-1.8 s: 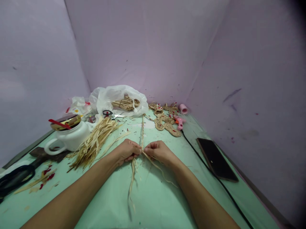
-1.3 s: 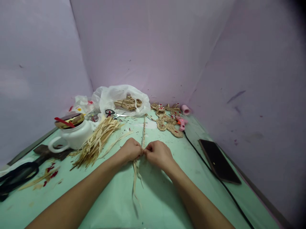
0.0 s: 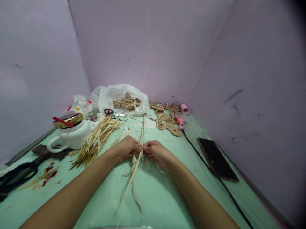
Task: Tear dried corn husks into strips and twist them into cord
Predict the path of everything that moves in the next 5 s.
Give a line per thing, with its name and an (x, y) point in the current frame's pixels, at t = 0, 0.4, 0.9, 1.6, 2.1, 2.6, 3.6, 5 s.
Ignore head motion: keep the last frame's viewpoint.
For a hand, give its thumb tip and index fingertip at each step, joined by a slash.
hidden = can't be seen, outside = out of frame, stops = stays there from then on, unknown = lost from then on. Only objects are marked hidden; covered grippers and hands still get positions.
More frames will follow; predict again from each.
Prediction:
left hand: (141, 151)/(138, 152) (137, 153)/(137, 156) (144, 168)/(148, 166) (145, 153)/(142, 155) (143, 155)/(141, 156) (143, 153)/(139, 155) (144, 165)/(145, 168) (145, 155)/(140, 156)
right hand: (141, 149)/(144, 151) (142, 152)/(144, 153) (143, 151)/(145, 151) (143, 151)/(144, 151) (147, 154)/(148, 157) (147, 146)/(149, 153) (144, 153)/(146, 154) (146, 153)/(149, 159)

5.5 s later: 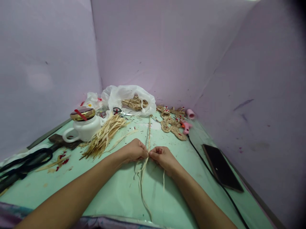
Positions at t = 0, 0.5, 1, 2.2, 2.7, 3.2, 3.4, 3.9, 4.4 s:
single dried corn husk strip: (122, 139) (124, 136) (126, 173) (127, 177) (141, 180) (151, 191) (156, 191) (168, 190) hidden
left hand: (147, 157)/(145, 159) (129, 134)/(128, 134) (141, 158)/(139, 162) (144, 155)/(144, 157) (147, 153)/(146, 157) (152, 154)/(147, 153) (152, 155)/(149, 155) (150, 155)/(147, 157) (148, 156)/(144, 156)

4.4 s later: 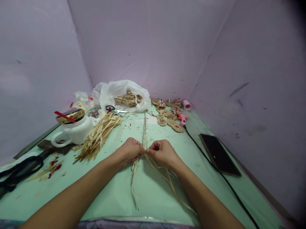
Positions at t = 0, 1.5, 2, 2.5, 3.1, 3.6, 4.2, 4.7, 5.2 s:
left hand: (144, 153)/(140, 153) (143, 154)/(141, 154) (143, 155)/(142, 155) (142, 154)/(141, 155) (140, 157)/(138, 161) (141, 149)/(141, 153) (142, 156)/(140, 156) (145, 155)/(142, 157) (142, 157)/(141, 159)
right hand: (147, 152)/(149, 155) (145, 159)/(149, 159) (147, 165)/(149, 162) (142, 153)/(144, 152) (141, 150)/(146, 152) (142, 151)/(147, 154) (147, 154)/(148, 157) (145, 160)/(147, 166) (145, 154)/(149, 156)

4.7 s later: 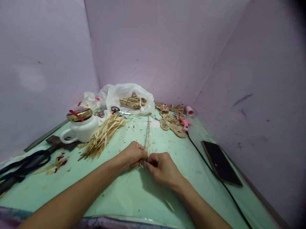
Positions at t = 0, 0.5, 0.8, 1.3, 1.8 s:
left hand: (147, 157)/(145, 158) (145, 159)/(144, 161) (146, 163)/(143, 169) (148, 154)/(147, 158) (146, 160)/(144, 161)
right hand: (147, 162)/(149, 168) (147, 156)/(151, 159) (148, 157)/(150, 159) (147, 155)/(150, 157) (150, 162)/(151, 166)

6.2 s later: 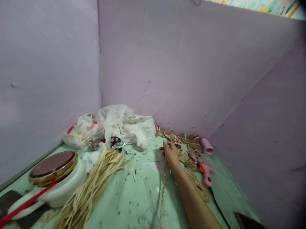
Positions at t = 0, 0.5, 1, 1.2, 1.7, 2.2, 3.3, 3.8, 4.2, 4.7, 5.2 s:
braided corn husk cord: (164, 188) (176, 198) (153, 189) (145, 162) (151, 150) (153, 155) (154, 159) (154, 158) (156, 161) (156, 154) (156, 149)
right hand: (163, 143)/(163, 145) (182, 146)/(185, 145) (189, 143)/(184, 140) (163, 167)/(157, 173) (158, 151)/(155, 157) (158, 156)/(158, 158) (158, 160)/(160, 156) (155, 158)/(158, 168) (158, 163)/(161, 165) (161, 152)/(157, 151) (159, 145)/(156, 146)

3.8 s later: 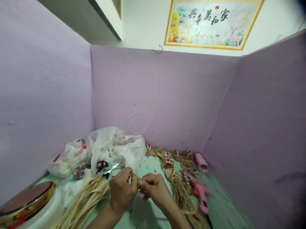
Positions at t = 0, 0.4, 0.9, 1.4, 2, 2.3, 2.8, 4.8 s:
braided corn husk cord: (138, 182) (140, 186) (146, 177) (147, 171) (148, 174) (148, 173) (144, 177) (148, 177)
left hand: (131, 173)/(133, 179) (135, 175)/(136, 181) (142, 179)/(144, 184) (144, 174)/(144, 174) (145, 177)/(145, 179) (143, 177)/(143, 179) (146, 175)/(141, 173) (147, 176)/(142, 175)
right hand: (138, 181)/(141, 193) (141, 187)/(144, 189) (151, 174)/(147, 174) (151, 166)/(148, 167) (154, 184)/(151, 187) (159, 181)/(156, 183) (157, 169)/(154, 165) (147, 175)/(147, 178)

